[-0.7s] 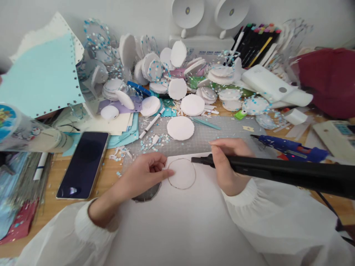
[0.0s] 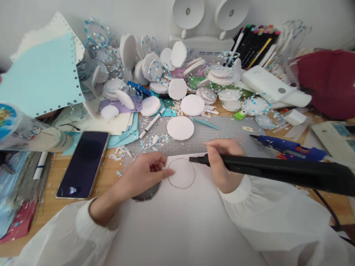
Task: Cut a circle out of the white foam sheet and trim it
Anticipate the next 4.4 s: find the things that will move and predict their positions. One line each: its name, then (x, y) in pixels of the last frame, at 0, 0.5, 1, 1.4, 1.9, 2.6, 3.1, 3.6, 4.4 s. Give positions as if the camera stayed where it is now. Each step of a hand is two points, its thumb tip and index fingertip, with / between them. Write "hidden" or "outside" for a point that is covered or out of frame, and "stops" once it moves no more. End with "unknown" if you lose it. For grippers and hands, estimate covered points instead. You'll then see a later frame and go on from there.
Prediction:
black utility knife: (275, 169) (260, 148) (263, 149) (263, 155) (258, 158) (246, 149) (239, 143) (246, 146) (239, 136)
white foam sheet with drawn circle: (179, 215) (179, 216) (179, 216) (179, 216) (179, 216) (179, 217) (179, 217) (179, 216) (188, 239)
left hand: (175, 171)/(168, 172) (176, 171)/(166, 173) (175, 171)/(167, 173) (176, 171)/(168, 172) (175, 171)/(168, 172) (175, 171)/(167, 173) (175, 171)/(167, 173) (175, 171)/(167, 173) (153, 197)/(166, 142)
right hand: (209, 148)/(206, 146) (213, 137)/(209, 152) (220, 135)/(213, 149) (211, 140)/(206, 153) (203, 145)/(202, 157) (196, 146)/(198, 154) (201, 142)/(202, 153) (202, 142)/(202, 154) (210, 144)/(211, 133)

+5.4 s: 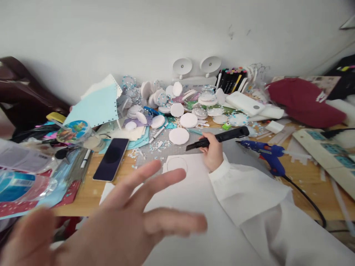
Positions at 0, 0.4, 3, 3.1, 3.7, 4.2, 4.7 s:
black utility knife: (218, 138) (216, 138) hidden (207, 147) (211, 153) (201, 153) (199, 154)
white foam sheet with drawn circle: (186, 202) (186, 202) (174, 203) (174, 203) (177, 204) (177, 206) (177, 207)

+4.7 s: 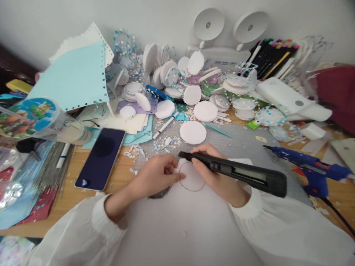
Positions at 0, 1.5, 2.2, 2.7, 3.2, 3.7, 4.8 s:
black utility knife: (233, 169) (237, 171) (247, 178) (259, 173) (242, 165) (227, 181) (243, 194)
left hand: (185, 176)/(175, 174) (186, 176)/(176, 173) (186, 176)/(176, 174) (186, 176)/(176, 173) (186, 175)/(175, 173) (185, 175)/(176, 173) (189, 168)/(180, 174)
right hand: (194, 159)/(193, 155) (197, 160)/(195, 158) (200, 163)/(198, 162) (210, 160)/(206, 160) (206, 147)/(203, 137) (191, 160)/(185, 152) (209, 151)/(208, 136)

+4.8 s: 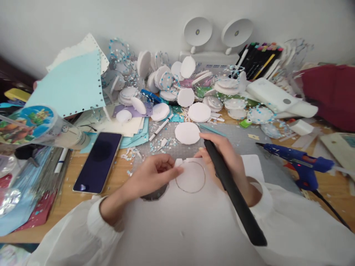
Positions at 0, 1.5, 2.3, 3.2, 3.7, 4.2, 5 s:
black utility knife: (232, 189) (243, 200) (254, 164) (216, 148) (215, 149) (218, 147) (246, 146)
left hand: (182, 167)/(174, 174) (185, 172)/(181, 167) (180, 180)/(169, 183) (180, 179)/(164, 187) (180, 178)/(164, 187) (180, 178)/(164, 186) (180, 179)/(178, 167)
right hand: (200, 151)/(199, 136) (206, 154)/(206, 137) (209, 143)/(197, 142) (186, 153)/(189, 158) (183, 158)/(185, 158) (185, 156)/(188, 159) (209, 139)/(208, 137)

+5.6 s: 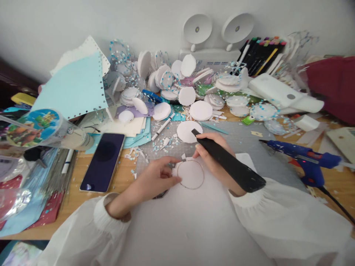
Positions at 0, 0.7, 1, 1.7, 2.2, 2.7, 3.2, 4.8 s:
black utility knife: (229, 161) (288, 168) (290, 171) (269, 167) (276, 161) (275, 164) (273, 163) (237, 152)
white foam sheet with drawn circle: (185, 219) (185, 230) (190, 232) (185, 220) (187, 220) (188, 219) (188, 220) (182, 217)
left hand: (182, 179)/(182, 165) (186, 185)/(183, 173) (202, 172)/(196, 172) (193, 175)/(195, 169) (193, 177)/(194, 174) (192, 173)/(192, 176) (192, 173)/(191, 176) unknown
right hand: (197, 146)/(198, 138) (251, 141)/(241, 135) (252, 144)/(239, 141) (225, 156)/(211, 147) (236, 149)/(220, 149) (226, 154)/(216, 157) (224, 154)/(214, 157) (210, 150)/(206, 156)

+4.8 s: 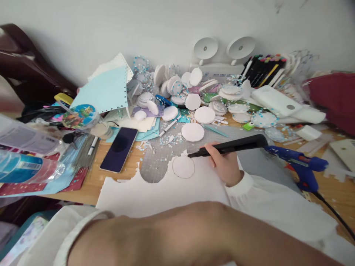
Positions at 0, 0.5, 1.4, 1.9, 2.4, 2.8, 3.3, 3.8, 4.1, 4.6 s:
black utility knife: (229, 146) (231, 147) (238, 149) (251, 151) (260, 162) (248, 158) (257, 146) (263, 168) (259, 175) (258, 171)
white foam sheet with drawn circle: (177, 196) (177, 196) (181, 203) (182, 196) (185, 193) (185, 199) (186, 200) (187, 195) stops
right hand: (206, 144)/(203, 150) (206, 145)/(203, 151) (212, 143)/(206, 149) (222, 143)/(215, 147) (218, 148)/(212, 151) (209, 149)/(209, 151) (225, 138)/(224, 142) (214, 151)/(214, 156) (209, 156)/(208, 156) (208, 155)/(208, 156)

